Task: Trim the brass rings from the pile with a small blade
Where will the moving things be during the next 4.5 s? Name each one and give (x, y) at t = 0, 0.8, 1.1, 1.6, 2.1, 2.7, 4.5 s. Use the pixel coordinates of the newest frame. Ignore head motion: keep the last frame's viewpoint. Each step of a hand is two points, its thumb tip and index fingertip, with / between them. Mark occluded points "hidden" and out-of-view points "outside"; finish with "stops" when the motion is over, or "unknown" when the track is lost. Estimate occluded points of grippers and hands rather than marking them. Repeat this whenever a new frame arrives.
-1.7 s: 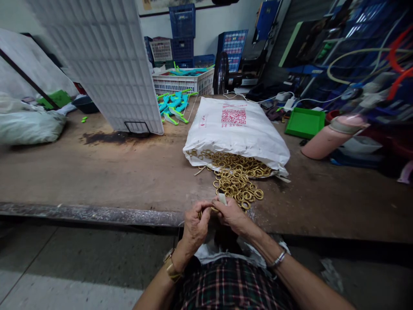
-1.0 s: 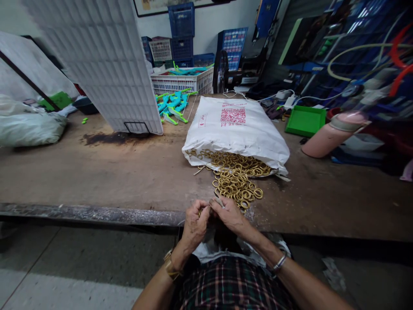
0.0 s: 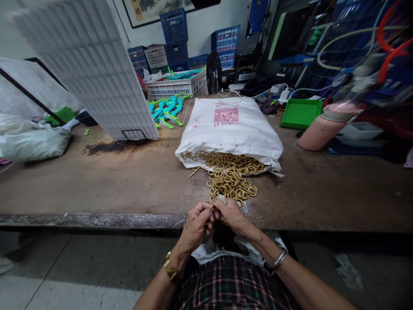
small white-handled snipping blade: (221, 199) (216, 211) (215, 211) (214, 212) (216, 209) (232, 204) (237, 202)
brass ring: (212, 208) (212, 209) (212, 210) (209, 214) (210, 215) (201, 216) hidden
left hand: (211, 207)/(214, 214) (214, 204)/(213, 209) (212, 206)/(212, 212) (210, 210)/(209, 217) (210, 215)/(209, 222) (203, 213)/(203, 219) unknown
right hand: (212, 200)/(216, 214) (222, 214)/(215, 211) (223, 214)/(216, 211) (222, 215)/(215, 212) (222, 214)/(216, 211) (233, 207)/(227, 201) (242, 209)/(240, 196)

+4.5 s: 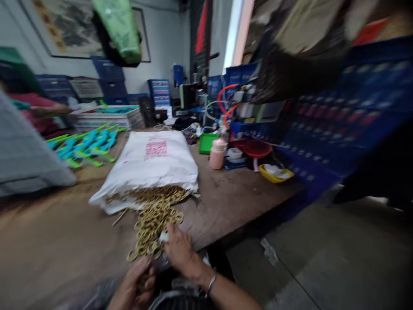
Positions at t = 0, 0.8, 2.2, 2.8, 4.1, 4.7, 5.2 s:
small white-handled snipping blade: (164, 237) (173, 228) (163, 240) (160, 254) (167, 241) (160, 258) (159, 259)
brass ring: hidden (163, 249) (152, 251) (149, 258) hidden hidden hidden
right hand: (168, 244)/(167, 229) (166, 227)/(167, 230) (155, 241)/(157, 251) (165, 257)/(158, 254) (168, 244)/(166, 241) (153, 262)/(152, 265) (149, 262)/(153, 280)

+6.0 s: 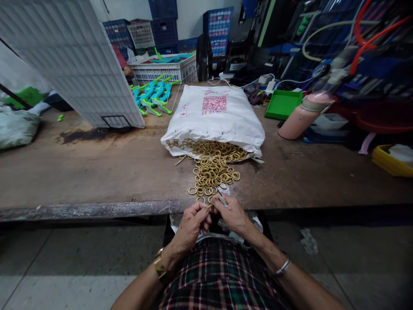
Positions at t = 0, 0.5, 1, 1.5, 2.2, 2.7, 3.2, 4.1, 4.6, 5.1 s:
small white-handled snipping blade: (221, 200) (213, 208) (220, 198) (217, 197) (216, 201) (216, 200) (210, 208) (206, 200) (204, 198) (210, 195)
brass ring: (210, 208) (208, 207) (196, 204) (191, 213) hidden hidden hidden (173, 215) (176, 217) hidden
brass ring: hidden hidden (211, 199) (211, 201) (206, 203) (206, 205) (204, 206) (176, 204) (179, 211) hidden
left hand: (208, 207)/(209, 213) (209, 205)/(207, 211) (197, 200)/(197, 205) (194, 201)/(195, 208) (208, 205)/(209, 210) (205, 204)/(205, 212) (205, 204)/(205, 211) (176, 199)/(177, 203) (180, 201)/(183, 206) (192, 204)/(193, 205)
right hand: (213, 200)/(214, 208) (218, 211)/(211, 209) (219, 200)/(218, 198) (216, 199)/(216, 196) (207, 199)/(209, 205) (208, 199)/(210, 207) (213, 212)/(208, 212) (204, 201)/(208, 199) (207, 200)/(207, 196) (207, 197)/(207, 199)

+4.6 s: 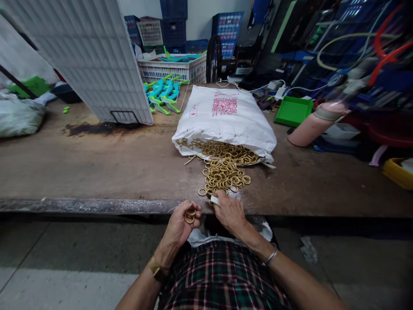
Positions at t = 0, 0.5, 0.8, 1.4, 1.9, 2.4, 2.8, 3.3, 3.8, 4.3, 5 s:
small white-handled snipping blade: (214, 200) (221, 197) (219, 200) (219, 200) (217, 203) (219, 201) (219, 198) (212, 208) (210, 207) (223, 195) (219, 197)
brass ring: hidden (215, 202) (210, 207) (210, 207) (209, 205) (210, 207) (208, 204) (206, 207) (204, 207) (208, 206) (210, 206)
left hand: (193, 202)/(195, 206) (206, 205)/(205, 207) (211, 206)/(213, 203) (209, 206)/(211, 207) (209, 207)/(211, 211) (211, 206)/(209, 213) (209, 203)/(208, 211) (206, 203)/(206, 208) (206, 204)/(205, 208) (209, 207)/(208, 213) (209, 206)/(210, 212)
right hand: (217, 202)/(217, 198) (218, 199)/(217, 201) (212, 205)/(214, 208) (209, 204)/(213, 209) (210, 202)/(214, 211) (212, 201)/(214, 210) (211, 197)/(213, 206) (215, 211)/(209, 210) (218, 210)/(211, 205) (218, 194)/(218, 201) (211, 198)/(213, 210)

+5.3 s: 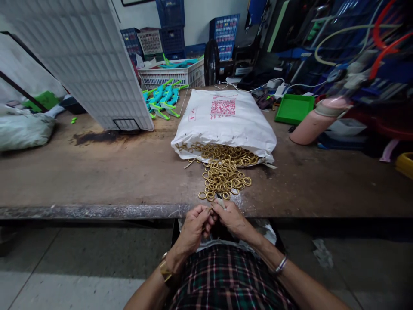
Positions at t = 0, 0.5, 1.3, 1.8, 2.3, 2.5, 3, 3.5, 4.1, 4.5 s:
small white-handled snipping blade: (220, 202) (225, 198) (210, 200) (213, 197) (225, 195) (222, 198) (225, 203) (215, 215) (208, 213) (211, 210)
brass ring: (212, 211) (213, 204) (195, 205) (195, 212) hidden hidden hidden hidden hidden hidden
brass ring: hidden hidden hidden hidden (211, 200) (210, 202) (215, 208) (209, 215) (201, 215) (205, 216)
left hand: (210, 207)/(213, 215) (211, 202)/(215, 208) (194, 199)/(196, 205) (197, 200)/(197, 205) (209, 200)/(209, 200) (210, 200)/(211, 205) (217, 207)/(218, 215) (207, 213)/(208, 220) (201, 211)/(201, 220) (206, 218)/(206, 227)
right hand: (212, 203)/(213, 213) (215, 198)/(217, 209) (214, 203)/(210, 195) (216, 200)/(212, 196) (213, 198)/(214, 201) (213, 200)/(214, 204) (217, 205)/(222, 212) (215, 216)/(212, 221) (214, 215)/(208, 215) (217, 213)/(211, 211)

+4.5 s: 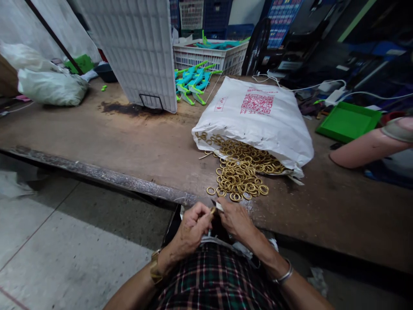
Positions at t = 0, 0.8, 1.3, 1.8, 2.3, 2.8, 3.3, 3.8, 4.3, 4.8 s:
small white-handled snipping blade: (217, 206) (213, 189) (225, 193) (241, 198) (240, 200) (239, 205) (228, 208) (226, 208) (228, 204) (220, 195)
brass ring: (212, 211) (194, 215) hidden hidden hidden hidden hidden hidden hidden hidden
brass ring: hidden hidden hidden (232, 208) (231, 204) (229, 203) (227, 205) (225, 207) (233, 214) (213, 211)
left hand: (214, 213)/(211, 221) (197, 205)/(201, 209) (209, 205)/(211, 194) (231, 209)/(236, 207) (234, 204)/(232, 212) (227, 201)/(224, 207) (227, 202)/(222, 210) (227, 203)/(221, 211) (233, 214)/(228, 224) (216, 208)/(217, 204)
right hand: (223, 210)/(217, 207) (213, 193)/(211, 191) unknown

